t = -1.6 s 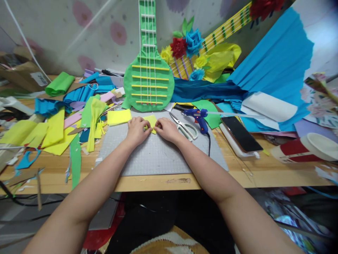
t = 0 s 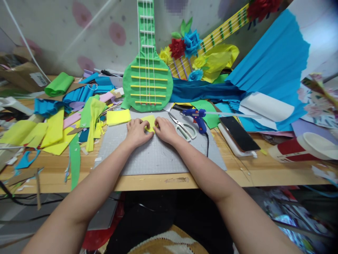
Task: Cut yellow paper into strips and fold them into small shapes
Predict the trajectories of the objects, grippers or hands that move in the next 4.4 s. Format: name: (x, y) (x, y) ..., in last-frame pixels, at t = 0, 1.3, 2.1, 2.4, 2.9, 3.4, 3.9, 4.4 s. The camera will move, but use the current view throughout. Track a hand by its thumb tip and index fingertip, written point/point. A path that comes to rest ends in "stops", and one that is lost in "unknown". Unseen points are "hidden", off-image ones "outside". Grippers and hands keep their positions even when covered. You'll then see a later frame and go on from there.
left hand: (152, 132)/(149, 129) (149, 128)/(149, 128) (148, 128)/(149, 129) (149, 130)/(148, 129) (149, 130)/(148, 129) (147, 129)/(148, 128) (140, 127)/(145, 126) (140, 129)/(147, 121)
right hand: (155, 128)/(154, 126) (215, 133)/(207, 126) (215, 135)/(210, 134) (163, 131)/(162, 129) (153, 131)/(154, 126) (152, 133)/(154, 126) (153, 133)/(155, 128) (164, 131)/(157, 123)

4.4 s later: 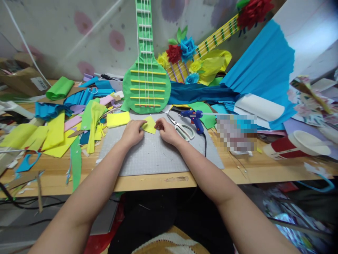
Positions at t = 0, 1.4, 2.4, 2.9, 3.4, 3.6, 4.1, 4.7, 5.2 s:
left hand: (141, 131)/(147, 123) (143, 129)/(145, 119) (146, 131)/(148, 131) (146, 131)/(147, 130) (145, 131)/(147, 130) (147, 130)/(147, 130) (151, 130)/(150, 130) stops
right hand: (163, 132)/(156, 124) (148, 136)/(150, 131) (155, 131)/(152, 131) (153, 129)/(155, 131) (154, 129)/(155, 131) (153, 129)/(155, 131) (153, 129)/(155, 128) (160, 128)/(157, 123) (155, 129)/(157, 124)

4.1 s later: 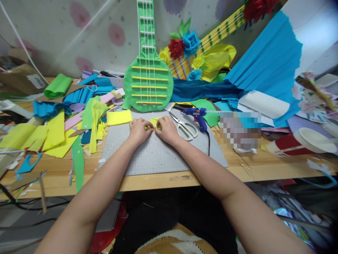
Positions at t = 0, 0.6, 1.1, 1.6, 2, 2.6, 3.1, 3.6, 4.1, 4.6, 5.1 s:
left hand: (153, 128)/(152, 128) (153, 129)/(152, 129) (154, 129)/(152, 128) (140, 128)/(148, 123) (146, 130)/(147, 127) (155, 129)/(155, 131) (157, 131)/(156, 127) (153, 128)/(150, 122) (152, 128)/(151, 122) (152, 128)/(151, 123) (152, 128)/(152, 127)
right hand: (155, 127)/(157, 126) (162, 126)/(159, 121) (158, 128)/(159, 122) (162, 125)/(158, 123) (163, 128)/(157, 128) (162, 130)/(158, 125) (157, 131)/(157, 125) (163, 130)/(159, 122) (159, 128)/(159, 125) stops

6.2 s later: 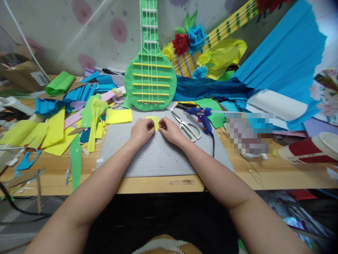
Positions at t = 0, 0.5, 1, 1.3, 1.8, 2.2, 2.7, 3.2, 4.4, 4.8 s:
left hand: (153, 128)/(154, 129) (156, 129)/(154, 128) (148, 129)/(150, 123) (149, 129)/(149, 123) (145, 125)/(149, 116) (148, 127)/(149, 119) (150, 129)/(151, 129) (151, 127)/(150, 129) (151, 126)/(152, 126) (154, 126)/(152, 126)

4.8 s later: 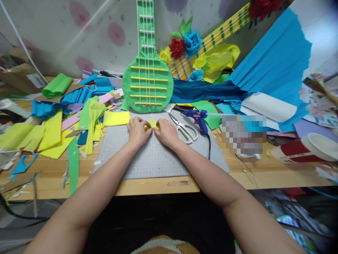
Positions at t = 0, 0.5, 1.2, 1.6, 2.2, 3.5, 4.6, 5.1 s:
left hand: (152, 128)/(150, 128) (147, 129)/(150, 128) (152, 127)/(149, 122) (144, 129)/(144, 124) (156, 123)/(158, 116) (144, 126)/(142, 121) (147, 130)/(145, 125) (148, 128)/(143, 121)
right hand: (156, 128)/(157, 126) (161, 128)/(157, 126) (160, 128)/(157, 126) (161, 128)/(157, 126) (166, 123)/(166, 119) (161, 126)/(157, 128) (158, 130)/(157, 125) (158, 128)/(158, 124)

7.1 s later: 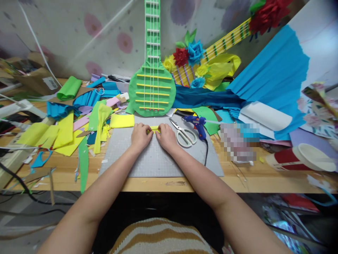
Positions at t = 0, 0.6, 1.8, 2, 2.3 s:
left hand: (153, 132)/(151, 133) (146, 129)/(147, 126) (153, 135)/(154, 134) (151, 135)/(154, 132) (153, 135)/(155, 130)

